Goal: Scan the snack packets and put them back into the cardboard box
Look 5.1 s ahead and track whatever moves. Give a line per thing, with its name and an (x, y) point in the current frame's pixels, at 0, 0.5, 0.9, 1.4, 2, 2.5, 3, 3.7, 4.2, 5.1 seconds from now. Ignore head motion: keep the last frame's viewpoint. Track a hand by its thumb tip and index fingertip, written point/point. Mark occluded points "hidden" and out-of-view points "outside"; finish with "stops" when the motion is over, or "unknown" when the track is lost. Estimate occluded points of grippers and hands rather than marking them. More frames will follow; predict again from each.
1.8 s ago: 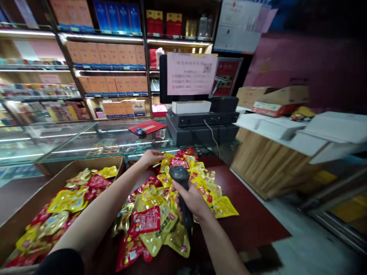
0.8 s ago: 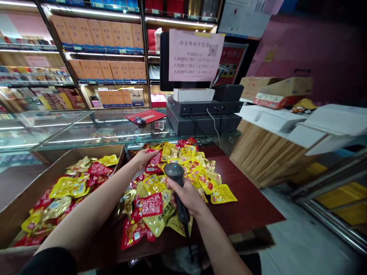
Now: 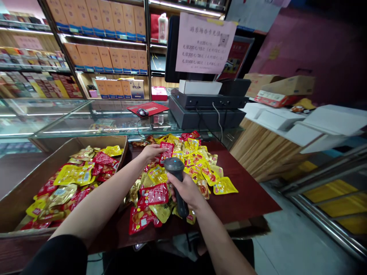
black handheld barcode scanner: (177, 182) (176, 182) (176, 181) (178, 178) (142, 176) (183, 171) (196, 171) (190, 165) (179, 160) (175, 163)
red snack packet: (166, 152) (166, 152) (165, 152) (161, 147) (76, 158) hidden hidden hidden hidden hidden
yellow snack packet: hidden hidden hidden hidden hidden hidden (176, 163) (173, 147) (163, 151) (160, 153)
left hand: (170, 149)/(165, 149) (169, 149)/(165, 149) (169, 148)/(164, 148) (165, 143)/(161, 143) (74, 132)/(73, 130) (170, 146)/(166, 146) (180, 160)/(171, 156) (174, 149)/(169, 147) (164, 152)/(162, 147) (161, 155)/(162, 148)
right hand: (167, 174)/(170, 178) (166, 173)/(169, 179) (167, 174)/(170, 181) (166, 170)/(169, 175) (127, 170)/(134, 176) (174, 162)/(174, 169) (188, 162)/(188, 169) (180, 156)/(181, 162) (168, 151)/(171, 157) (164, 155)/(168, 159)

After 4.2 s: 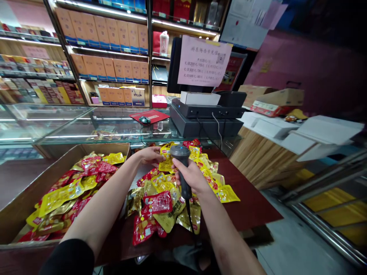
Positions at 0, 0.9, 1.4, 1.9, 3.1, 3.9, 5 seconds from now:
black handheld barcode scanner: (183, 168) (179, 171) (181, 172) (160, 173) (188, 180) (180, 187) (180, 187)
yellow snack packet: (166, 159) (164, 160) (162, 152) (85, 155) (110, 158) stops
left hand: (167, 160)/(165, 154) (164, 162)/(165, 156) (163, 152)/(160, 148) (90, 142)/(88, 141) (171, 165)/(166, 161) (175, 158)/(169, 157) (171, 154)/(167, 152)
right hand: (173, 159)/(175, 165) (169, 163)/(172, 167) (170, 163)/(173, 168) (148, 166)/(152, 173) (179, 172)/(180, 178) (171, 180)/(173, 184) (170, 179)/(172, 187)

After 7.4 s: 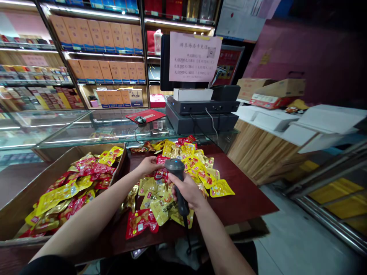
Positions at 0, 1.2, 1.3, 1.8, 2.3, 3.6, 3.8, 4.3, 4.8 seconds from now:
black handheld barcode scanner: (178, 182) (168, 188) (168, 188) (169, 186) (151, 172) (180, 178) stops
red snack packet: (162, 162) (158, 157) (158, 157) (158, 156) (103, 138) (90, 154) stops
red snack packet: (161, 176) (161, 176) (161, 176) (161, 176) (161, 176) (157, 163) (154, 163) (157, 165) (159, 161)
left hand: (166, 165)/(161, 164) (159, 156)/(156, 157) (159, 156)/(156, 157) (159, 156)/(155, 157) (100, 136)/(100, 135) (157, 170)/(156, 164) (153, 158)/(153, 157) (159, 167)/(158, 162) (158, 159)/(157, 156)
right hand: (168, 173)/(171, 179) (159, 180)/(162, 184) (159, 179)/(161, 184) (159, 177)/(162, 183) (139, 165)/(143, 172) (171, 169)/(173, 176) (169, 172)/(172, 178) stops

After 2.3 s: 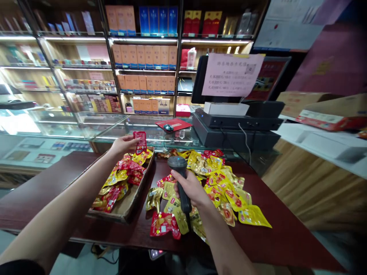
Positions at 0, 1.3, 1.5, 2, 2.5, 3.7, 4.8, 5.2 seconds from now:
black handheld barcode scanner: (181, 179) (208, 192) (207, 193) (208, 195) (209, 195) (195, 200) (187, 184) (217, 190)
red snack packet: (140, 141) (132, 153) stops
red snack packet: (166, 180) (185, 172) (183, 171) (186, 173) (188, 170) (187, 168) hidden hidden
left hand: (142, 140)/(140, 139) (181, 178)/(181, 172) (179, 166)/(179, 165) (184, 176)/(182, 171) (185, 168)/(183, 165) (188, 166)/(182, 167) (158, 152)/(155, 150) (195, 167)/(190, 164)
right hand: (172, 170)/(174, 177) (200, 181)/(200, 188) (198, 183)/(198, 190) (199, 184)/(199, 192) (200, 184)/(200, 192) (187, 189)/(189, 194) (178, 174)/(180, 180) (209, 179)/(209, 186)

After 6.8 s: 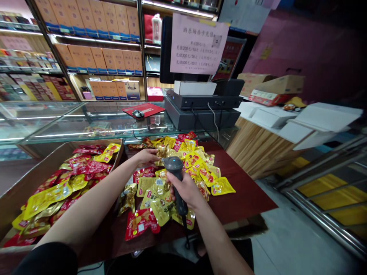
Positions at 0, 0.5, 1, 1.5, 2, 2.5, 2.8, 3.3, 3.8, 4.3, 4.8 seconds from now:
black handheld barcode scanner: (177, 181) (178, 181) (178, 180) (152, 176) (157, 176) (195, 174) (202, 175) (192, 179) (175, 185) stops
gold snack packet: (161, 159) (162, 157) (161, 157) (96, 143) (87, 152) (79, 162) stops
pale gold snack packet: hidden hidden hidden hidden hidden hidden (178, 154) (170, 153) (162, 153) (161, 143) (162, 145)
left hand: (162, 160)/(160, 155) (160, 161)/(163, 155) (163, 157)/(161, 151) (100, 148)/(96, 143) (118, 144)/(118, 142) (181, 151)/(177, 149) (179, 159)/(180, 153) (171, 158)/(169, 151) (163, 154)/(162, 151) (163, 147)/(161, 141) (164, 149)/(163, 142)
right hand: (168, 172)/(170, 178) (168, 172)/(170, 177) (168, 172)/(170, 175) (139, 169)/(144, 174) (144, 170)/(149, 174) (186, 165)/(187, 171) (194, 166)/(193, 172) (184, 171)/(185, 176) (165, 179)/(168, 181) (163, 179)/(166, 182) (164, 175)/(167, 180)

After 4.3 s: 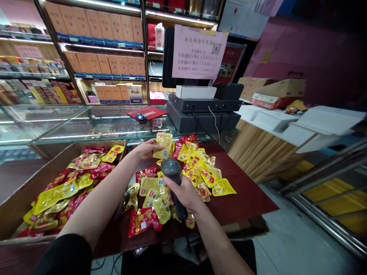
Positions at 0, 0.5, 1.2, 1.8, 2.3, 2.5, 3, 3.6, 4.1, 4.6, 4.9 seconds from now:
black handheld barcode scanner: (175, 184) (176, 182) (177, 180) (150, 176) (150, 176) (171, 173) (191, 171) (187, 173) (167, 182) stops
pale gold snack packet: (163, 145) (164, 146) (164, 146) (105, 146) (102, 167) stops
yellow snack packet: hidden hidden hidden (169, 149) (169, 149) (169, 149) (170, 150) (167, 148) (157, 149) stops
left hand: (165, 148)/(163, 142) (166, 150)/(165, 144) (165, 150)/(166, 144) (107, 146)/(106, 141) (116, 142)/(112, 141) (154, 145)/(150, 143) (168, 150)/(162, 145) (168, 147)/(164, 149) (158, 146)/(155, 147) stops
right hand: (165, 178)/(168, 181) (166, 174)/(169, 179) (167, 174)/(170, 177) (135, 170)/(143, 174) (137, 172)/(143, 174) (160, 166)/(163, 170) (184, 164)/(184, 168) (178, 165)/(180, 169) (160, 176)/(161, 179) stops

